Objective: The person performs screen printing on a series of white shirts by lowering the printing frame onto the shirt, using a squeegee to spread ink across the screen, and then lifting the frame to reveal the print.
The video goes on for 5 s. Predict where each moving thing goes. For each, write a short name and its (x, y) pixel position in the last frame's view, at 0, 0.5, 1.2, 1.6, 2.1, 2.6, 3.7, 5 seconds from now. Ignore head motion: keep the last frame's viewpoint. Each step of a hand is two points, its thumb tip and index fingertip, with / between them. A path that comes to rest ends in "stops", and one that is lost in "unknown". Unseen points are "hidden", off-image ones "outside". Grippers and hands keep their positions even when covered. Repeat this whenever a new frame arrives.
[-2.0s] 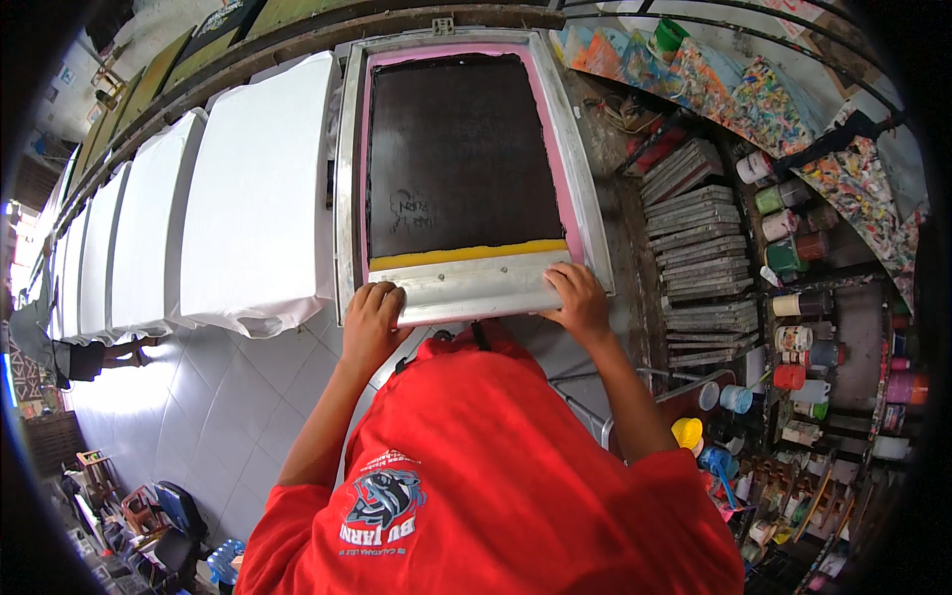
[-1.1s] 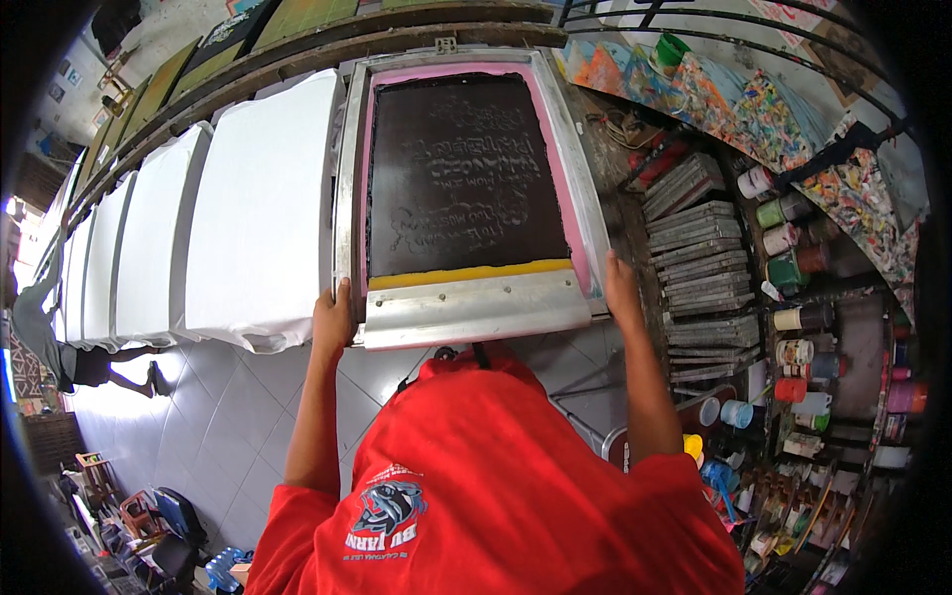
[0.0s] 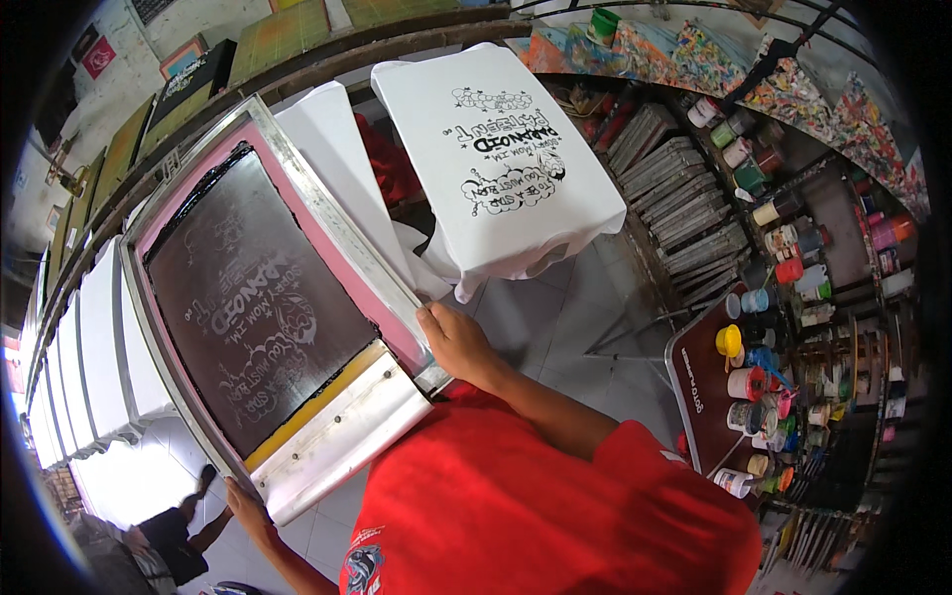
aluminium screen printing frame with pink border: (260, 305) (247, 290) (232, 256) (235, 257) (240, 256) (241, 254) (238, 254) (250, 247)
metal squeegee with yellow blade: (336, 431) (315, 415) (266, 381) (263, 382) (268, 379) (269, 376) (271, 377) (285, 369)
left hand: (226, 474)/(236, 470) (213, 452)/(220, 452) (174, 386)/(188, 403) (176, 379)/(191, 394) (180, 376)/(190, 394) (179, 378)/(192, 396) (186, 378)/(202, 395) (200, 371)/(213, 387)
right hand: (421, 311)/(430, 323) (400, 296)/(412, 312) (361, 298)/(372, 316) (358, 306)/(368, 325) (369, 302)/(381, 322) (371, 296)/(380, 315) (386, 293)/(398, 307) (402, 279)/(418, 294)

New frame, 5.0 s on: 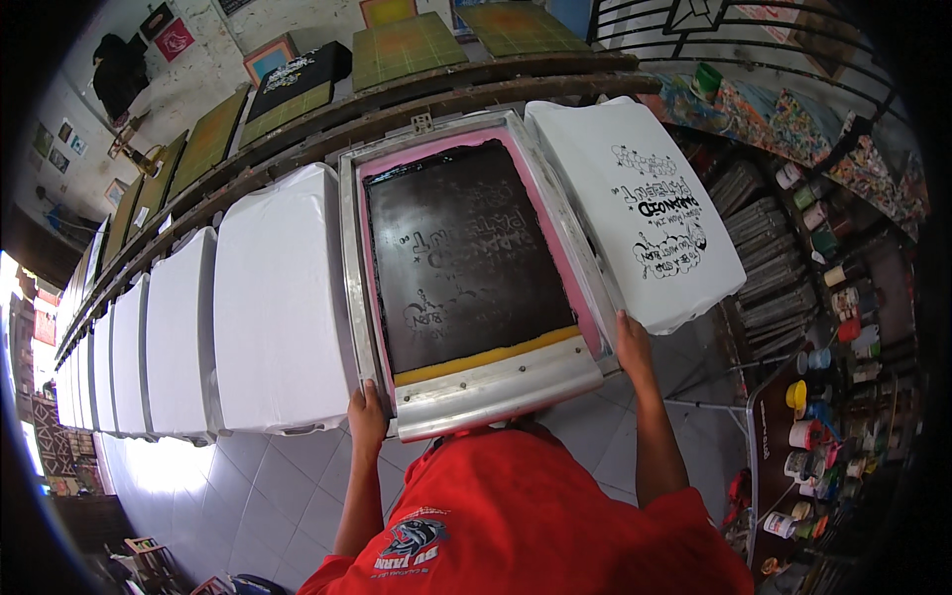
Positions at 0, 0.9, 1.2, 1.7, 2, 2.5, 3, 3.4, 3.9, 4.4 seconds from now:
aluminium screen printing frame with pink border: (467, 262) (466, 264) (464, 260) (459, 242) (460, 243) (478, 232) stops
metal squeegee with yellow blade: (495, 384) (495, 385) (495, 385) (489, 354) (491, 353) (520, 341) stops
left hand: (367, 381)/(375, 399) (363, 377)/(377, 395) (359, 379)/(375, 398) (354, 355)/(370, 372) (355, 354)/(372, 363) (316, 386)/(312, 388) (566, 516)/(559, 503) (683, 455)/(670, 437) (727, 418)/(705, 402) (712, 443)/(696, 429)
right hand: (621, 310)/(615, 324) (618, 308)/(613, 316) (619, 307)/(613, 319) (604, 280)/(598, 301) (601, 280)/(597, 299) (634, 334)/(631, 312) (725, 413)/(718, 412) (752, 385)/(741, 387) (768, 354)/(755, 357) (770, 339)/(754, 343)

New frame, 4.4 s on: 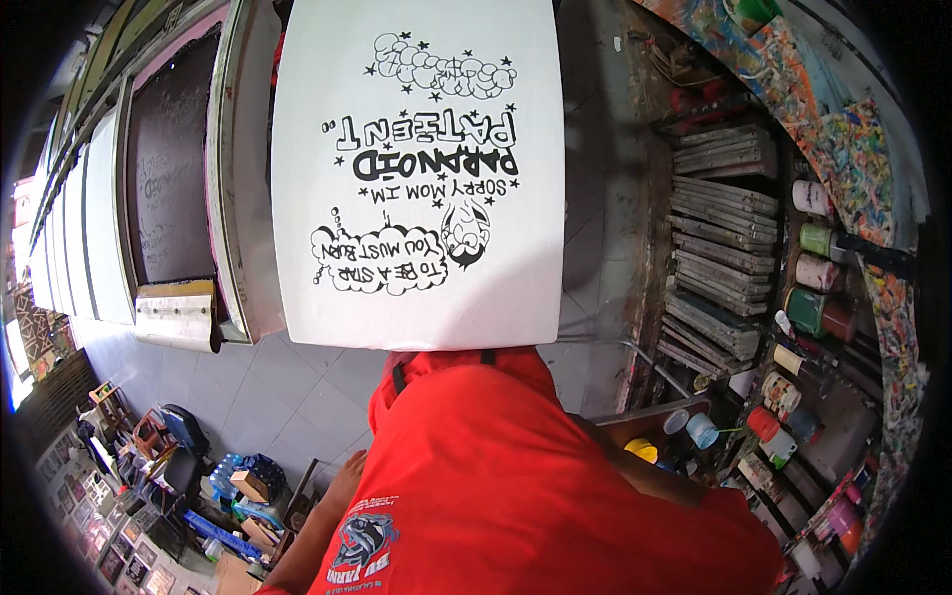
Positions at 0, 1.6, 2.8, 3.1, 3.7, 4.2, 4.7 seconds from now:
left hand: (385, 489)/(388, 460) (408, 499)/(399, 459) (398, 504)/(390, 464) (290, 324)/(257, 288) (324, 77)/(267, 68) (317, 80)/(265, 71) (253, 141)/(253, 127)

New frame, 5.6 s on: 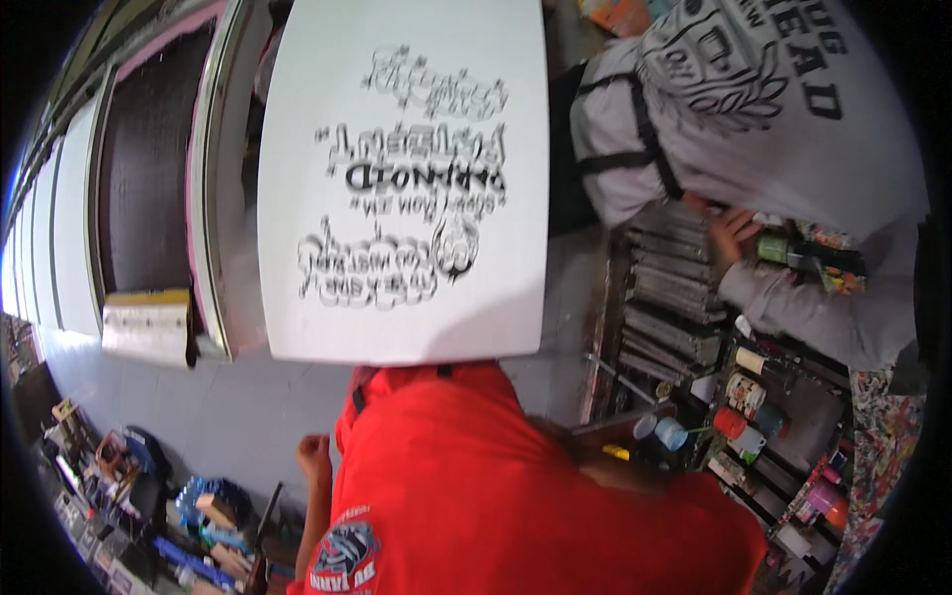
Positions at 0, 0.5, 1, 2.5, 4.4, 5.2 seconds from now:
aluminium screen printing frame with pink border: (156, 171) (156, 171) (156, 171) (170, 164) (186, 185) (190, 184)
metal squeegee with yellow blade: (147, 327) (147, 327) (147, 327) (168, 298) (176, 332) (162, 344)
left hand: (324, 436)/(324, 442) (342, 416)/(346, 418) (328, 426)/(333, 428) (108, 272)/(122, 277) (116, 291)/(130, 293) (115, 308)/(127, 307)

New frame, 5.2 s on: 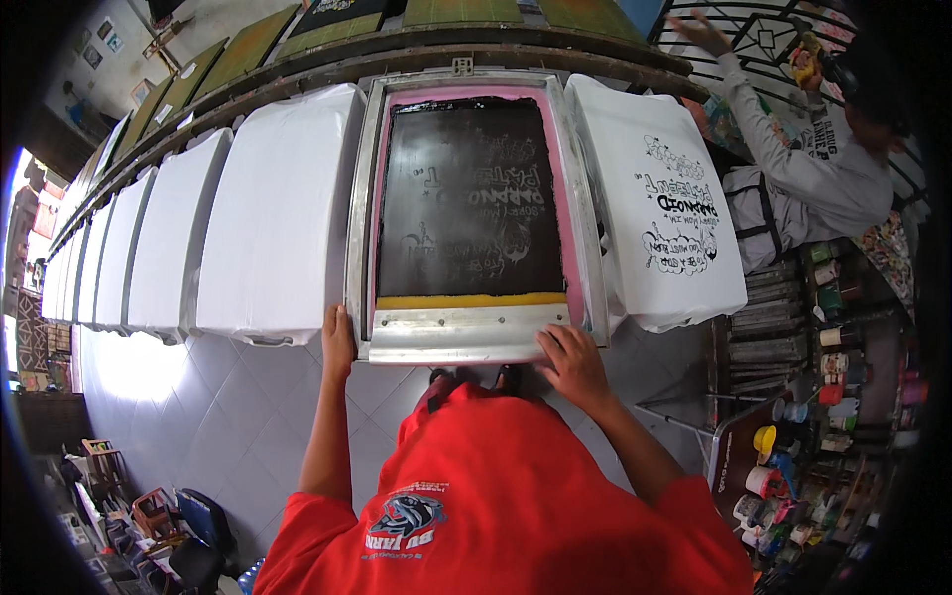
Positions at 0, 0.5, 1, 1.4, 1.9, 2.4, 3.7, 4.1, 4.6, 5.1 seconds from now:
metal squeegee with yellow blade: (470, 329) (467, 318) (469, 300) (471, 96) (466, 105) (474, 313) (472, 233) (470, 143) (470, 91) (483, 337)
left hand: (340, 307)/(351, 312) (339, 307)/(346, 303) (391, 316)/(393, 290) (401, 109)/(405, 93) (403, 116)/(406, 104) (394, 329)/(393, 313) (391, 245)/(398, 236) (397, 159)/(405, 141) (403, 108)/(399, 93) (393, 355)/(399, 330)
right hand: (542, 368)/(544, 334) (556, 341)/(551, 309) (564, 305)/(556, 289) (535, 105)/(540, 96) (524, 111)/(530, 104) (568, 314)/(557, 297) (553, 238)/(547, 225) (539, 144)/(533, 130) (536, 101)/(546, 90) (572, 339)/(568, 322)

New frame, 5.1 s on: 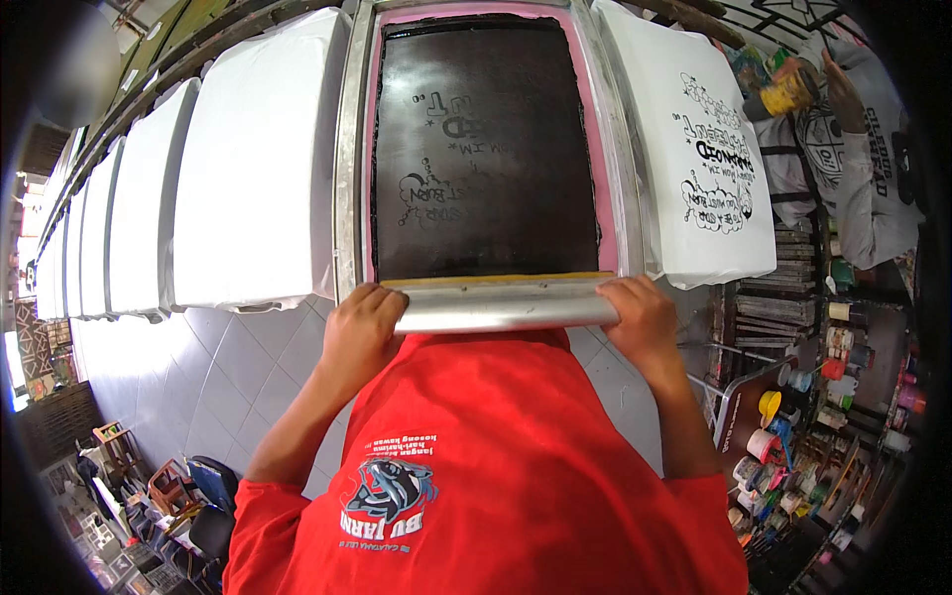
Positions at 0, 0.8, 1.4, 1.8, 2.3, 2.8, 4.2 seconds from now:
aluminium screen printing frame with pink border: (483, 152) (483, 152) (483, 152) (483, 152) (483, 152) (483, 152) (448, 143)
metal squeegee with yellow blade: (503, 305) (497, 319) (491, 284) (482, 125) (480, 0) (503, 269) (443, 308)
left hand: (395, 328)/(400, 301) (399, 352)/(403, 325) (398, 309)/(400, 288) (388, 142)/(397, 130) (400, 16)/(397, 1) (399, 288)/(403, 263) (269, 277)/(285, 288)
right hand: (605, 307)/(603, 288) (599, 322)/(595, 310) (593, 288)/(590, 275) (581, 140)/(572, 120) (553, 17)/(562, 8) (610, 269)/(605, 251) (619, 278)/(613, 281)

